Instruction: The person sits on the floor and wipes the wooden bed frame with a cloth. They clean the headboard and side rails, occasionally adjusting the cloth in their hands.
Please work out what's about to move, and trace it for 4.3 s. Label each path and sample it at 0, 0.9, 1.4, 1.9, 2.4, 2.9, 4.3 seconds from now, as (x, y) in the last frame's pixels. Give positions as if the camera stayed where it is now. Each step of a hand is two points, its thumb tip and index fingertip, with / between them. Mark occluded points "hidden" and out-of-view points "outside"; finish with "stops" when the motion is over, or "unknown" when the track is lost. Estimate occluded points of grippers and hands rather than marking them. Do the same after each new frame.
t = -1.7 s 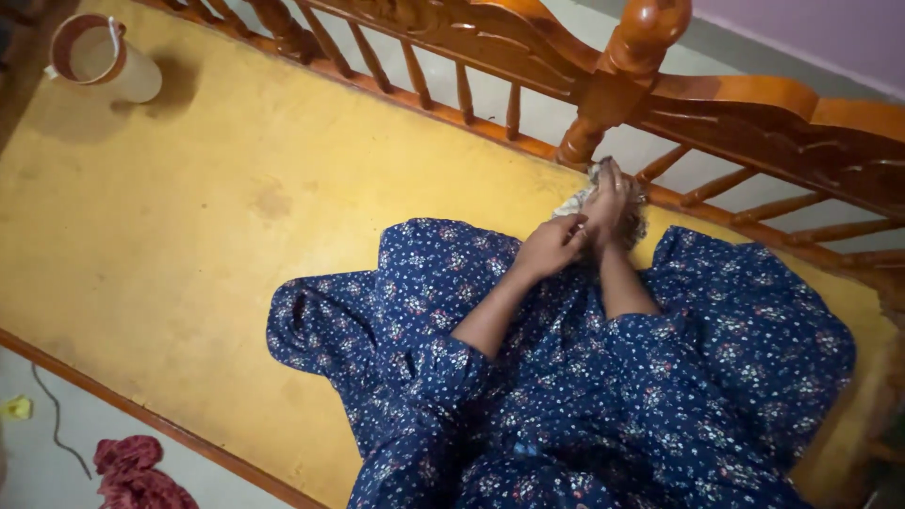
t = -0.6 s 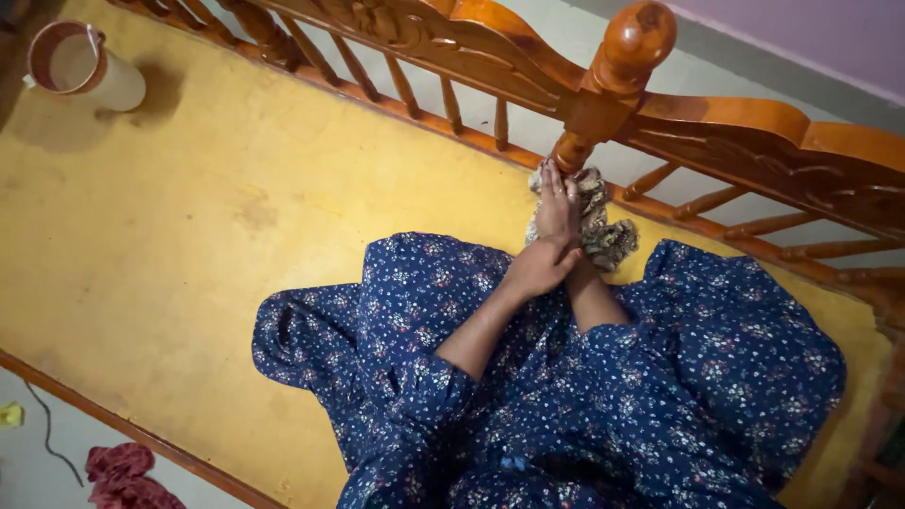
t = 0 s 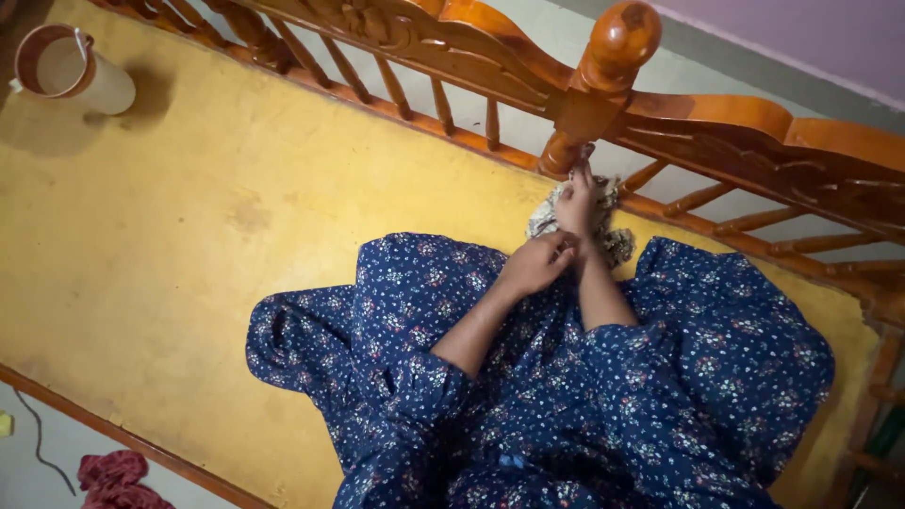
patterned beige cleaning cloth: (580, 216) (585, 231) (596, 242) (598, 237) (608, 234) (629, 223) (646, 214)
left hand: (571, 253)/(575, 242) (561, 250)/(558, 238) stops
right hand: (572, 190)/(581, 151) (593, 200)/(596, 190) (631, 208)/(637, 181) (623, 207)/(634, 194) (644, 212)/(648, 212) (698, 201)/(717, 203) (693, 183)/(717, 173)

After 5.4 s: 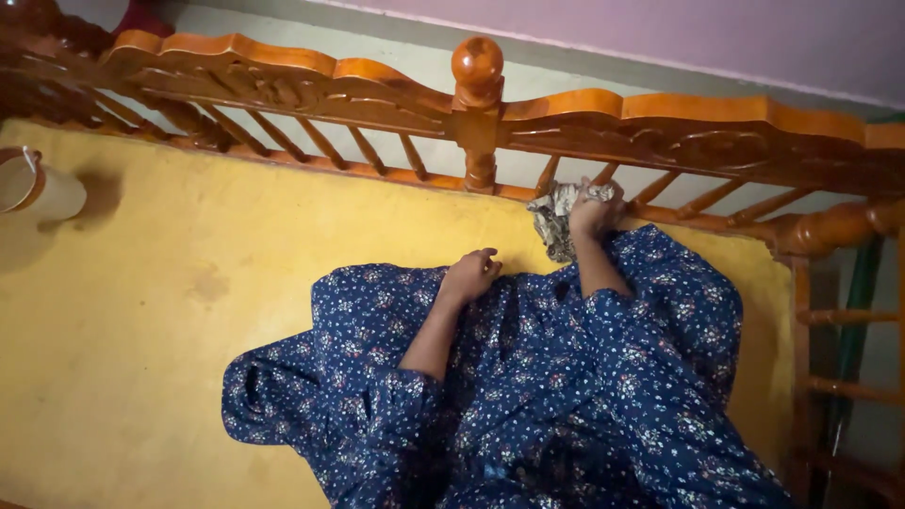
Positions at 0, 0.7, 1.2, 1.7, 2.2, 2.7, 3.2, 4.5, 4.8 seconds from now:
patterned beige cleaning cloth: (563, 215) (504, 228) (488, 239) (476, 236) (476, 241) (486, 249) (461, 213) (470, 236) (490, 249)
left hand: (499, 265)/(493, 253) (491, 250)/(483, 224) (484, 246)/(485, 237) (496, 252)/(483, 231) (471, 240)/(477, 241) (501, 250)/(487, 232) (428, 218)/(445, 203) (453, 226)/(447, 219) (479, 246)/(470, 236)
right hand: (585, 184)/(602, 184) (489, 235)/(498, 212) (526, 216)/(523, 205) (529, 213)/(525, 201) (523, 224)/(517, 218) (521, 214)/(514, 217) (494, 269)/(510, 212) (522, 243)/(531, 205) (517, 227)/(512, 221)

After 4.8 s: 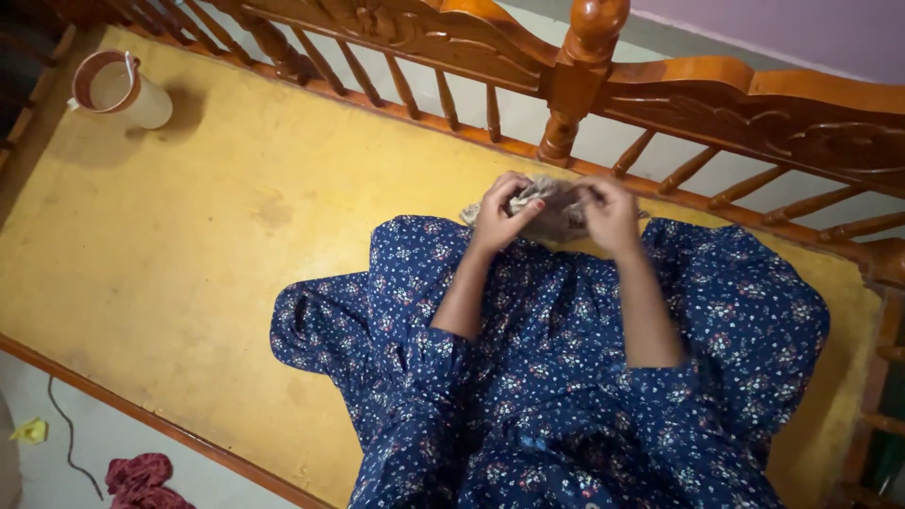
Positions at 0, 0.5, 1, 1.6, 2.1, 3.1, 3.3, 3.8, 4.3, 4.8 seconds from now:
patterned beige cleaning cloth: (549, 208) (580, 213) (536, 211) (544, 192) (564, 192) (554, 198) (541, 200) (557, 200) (641, 171) (603, 176)
left hand: (540, 203)/(531, 192) (533, 202)/(527, 193) (518, 178)/(526, 165) (551, 204)/(542, 169) (536, 198)/(528, 180) (499, 181)/(511, 169) (502, 177)/(528, 168) (550, 228)/(562, 204) (527, 179)/(531, 168) (507, 176)/(513, 171)
right hand: (580, 189)/(576, 182) (661, 167)/(658, 162) (558, 210)/(563, 185) (557, 199)/(555, 205) (634, 170)/(639, 164) (600, 166)/(601, 163) (579, 188)/(580, 183) (583, 181)/(576, 170) (703, 117)/(787, 119) (595, 136)/(595, 117)

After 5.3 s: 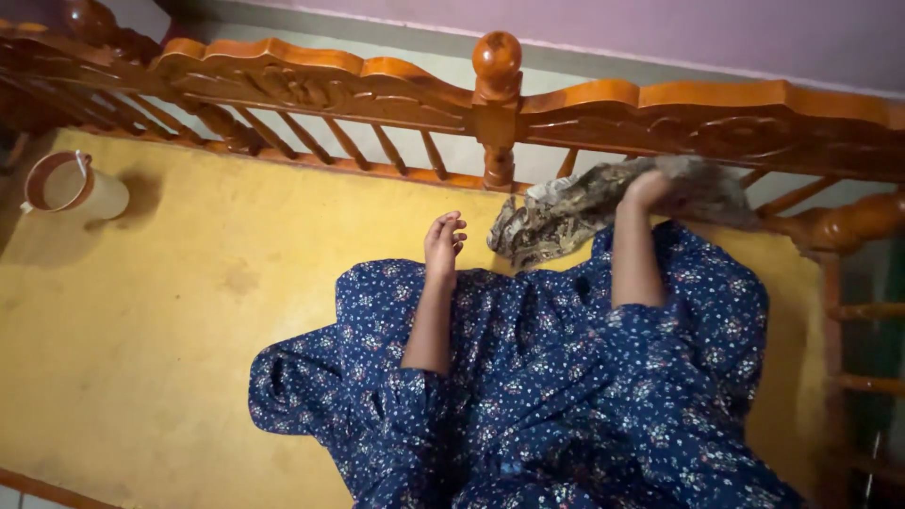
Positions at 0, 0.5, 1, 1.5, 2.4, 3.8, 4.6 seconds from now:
patterned beige cleaning cloth: (594, 205) (565, 201) (579, 187) (566, 213) (575, 220) (607, 209) (593, 214)
left hand: (452, 221)/(458, 214) (445, 217)/(450, 213) (457, 222)/(461, 217) (463, 226)/(465, 220) (478, 229)/(479, 224) (494, 242)/(493, 234) (493, 240)/(493, 231)
right hand: (634, 151)/(655, 125) (606, 144)/(637, 105) (613, 142)/(624, 81) (613, 157)/(602, 140) (620, 124)/(621, 96) (699, 149)/(699, 127) (651, 157)/(647, 141)

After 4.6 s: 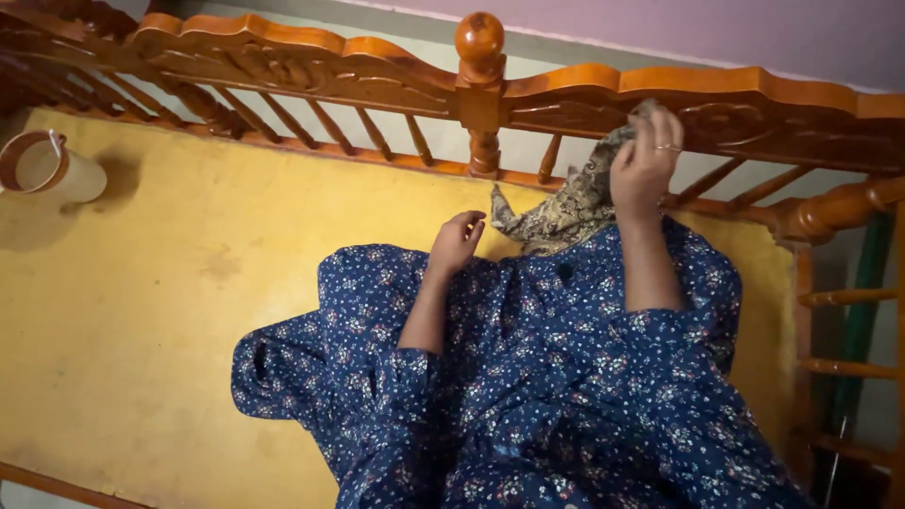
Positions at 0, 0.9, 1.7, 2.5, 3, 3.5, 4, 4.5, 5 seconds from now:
patterned beige cleaning cloth: (583, 195) (550, 220) (541, 223) (539, 222) (588, 202) (561, 192) (566, 191) (576, 207) (600, 175)
right hand: (639, 137)/(635, 120) (566, 156)/(589, 120) (552, 151)/(539, 122) (540, 166)/(530, 137) (672, 179)/(716, 161) (616, 145)/(662, 118) (625, 153)/(675, 129) (650, 173)/(690, 140) (692, 127)/(746, 112)

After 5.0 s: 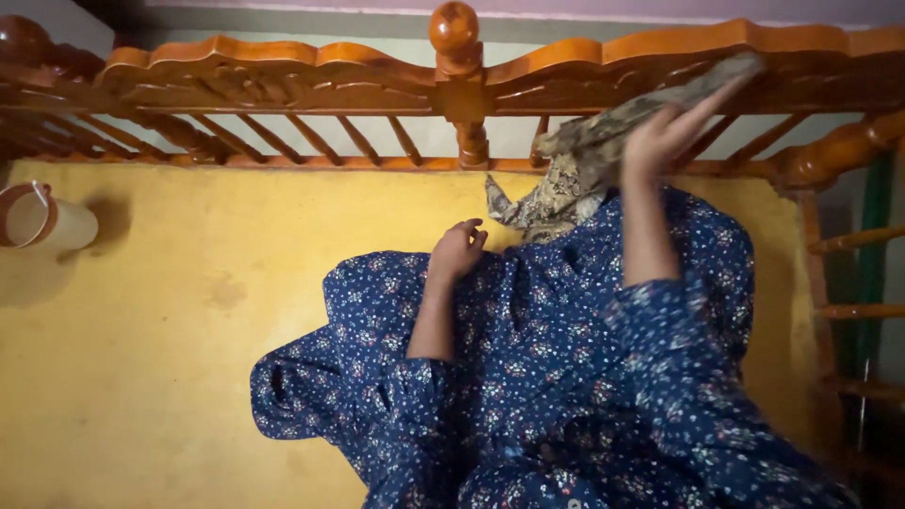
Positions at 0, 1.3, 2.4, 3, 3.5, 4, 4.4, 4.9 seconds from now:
patterned beige cleaning cloth: (591, 158) (562, 183) (477, 225) (480, 225) (397, 282) (186, 486) outside outside
left hand: (484, 234)/(480, 222) (484, 237)/(481, 227) (444, 233)/(427, 214) (381, 343)/(366, 328) outside outside outside outside
right hand: (681, 100)/(736, 80) (618, 137)/(624, 98) (447, 208)/(418, 186) (500, 181)/(486, 161) (399, 230)/(385, 227) (125, 379)/(111, 381) outside outside

